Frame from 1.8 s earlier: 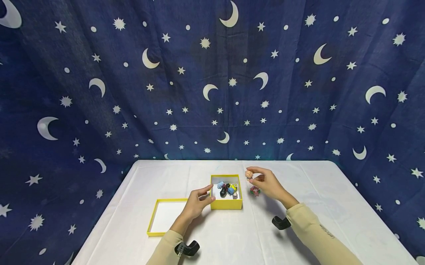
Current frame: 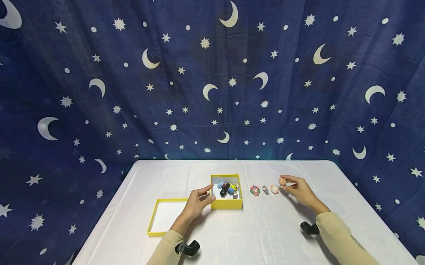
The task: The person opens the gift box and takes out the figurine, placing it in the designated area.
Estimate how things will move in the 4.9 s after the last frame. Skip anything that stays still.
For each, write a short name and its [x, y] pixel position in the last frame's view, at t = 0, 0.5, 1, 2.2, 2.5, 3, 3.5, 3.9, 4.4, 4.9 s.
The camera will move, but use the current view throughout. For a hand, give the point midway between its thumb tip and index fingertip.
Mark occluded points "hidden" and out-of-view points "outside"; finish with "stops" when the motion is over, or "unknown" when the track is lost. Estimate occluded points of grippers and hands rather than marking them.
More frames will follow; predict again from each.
right hand: [285, 183] [287, 187] [285, 189] [286, 188] [286, 186] [285, 180] [275, 179] [267, 180] [259, 180] [251, 181]

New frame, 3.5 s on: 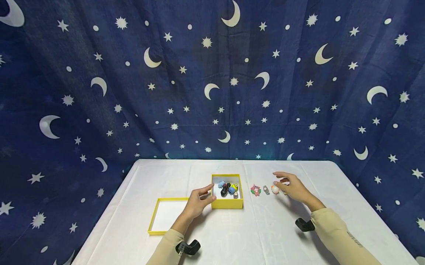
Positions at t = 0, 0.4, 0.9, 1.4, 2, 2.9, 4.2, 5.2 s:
right hand: [276, 179] [268, 179] [260, 180] [252, 181] [237, 181] [223, 188] [225, 192] [221, 187]

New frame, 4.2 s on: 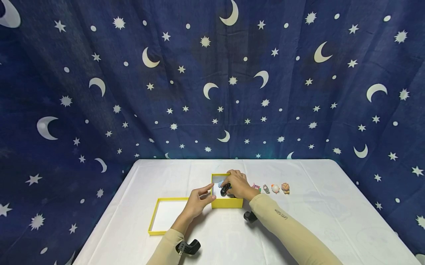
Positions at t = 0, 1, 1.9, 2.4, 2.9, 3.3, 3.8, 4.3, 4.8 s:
black-haired figurine in dark robe: [225, 189] [222, 184] [228, 173] [226, 174] [230, 172] [237, 169] [242, 168] [246, 172] [250, 177]
right hand: [225, 191] [221, 187] [227, 175] [227, 175] [230, 166] [236, 165] [240, 168] [245, 170] [249, 175]

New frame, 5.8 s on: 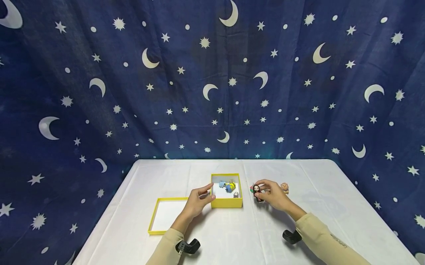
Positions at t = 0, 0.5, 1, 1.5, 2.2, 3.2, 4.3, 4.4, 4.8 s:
black-haired figurine in dark robe: [258, 194] [258, 199] stops
right hand: [257, 191] [257, 197] [256, 200] [257, 199] [258, 198] [256, 185] [242, 180] [241, 179] [237, 179]

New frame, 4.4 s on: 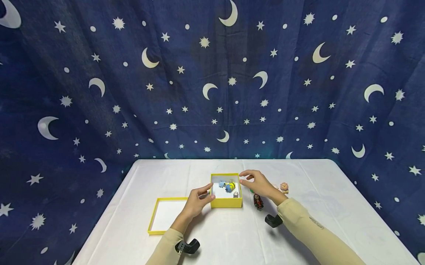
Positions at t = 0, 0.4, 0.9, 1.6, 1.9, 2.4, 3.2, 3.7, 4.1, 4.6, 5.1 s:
small light blue figurine: [222, 184] [222, 184] [222, 184] [222, 184] [222, 184] [221, 185] [220, 182] [224, 173] [227, 168] [233, 168] [238, 168]
right hand: [241, 179] [236, 179] [231, 179] [225, 184] [223, 187] [223, 189] [221, 185] [225, 174] [227, 167] [232, 167] [238, 165]

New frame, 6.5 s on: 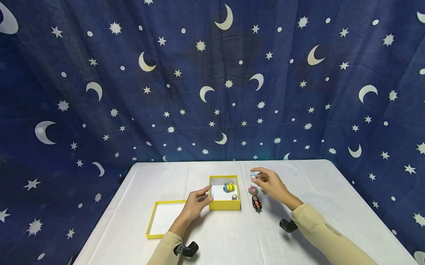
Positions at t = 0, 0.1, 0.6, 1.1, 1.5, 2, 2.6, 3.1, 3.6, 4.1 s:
small light blue figurine: [254, 175] [256, 176] [262, 181] [264, 189] [267, 195] [268, 200] [268, 201] stops
right hand: [252, 176] [254, 177] [261, 182] [265, 190] [267, 196] [267, 201] [267, 204] [269, 206] [271, 199] [266, 183]

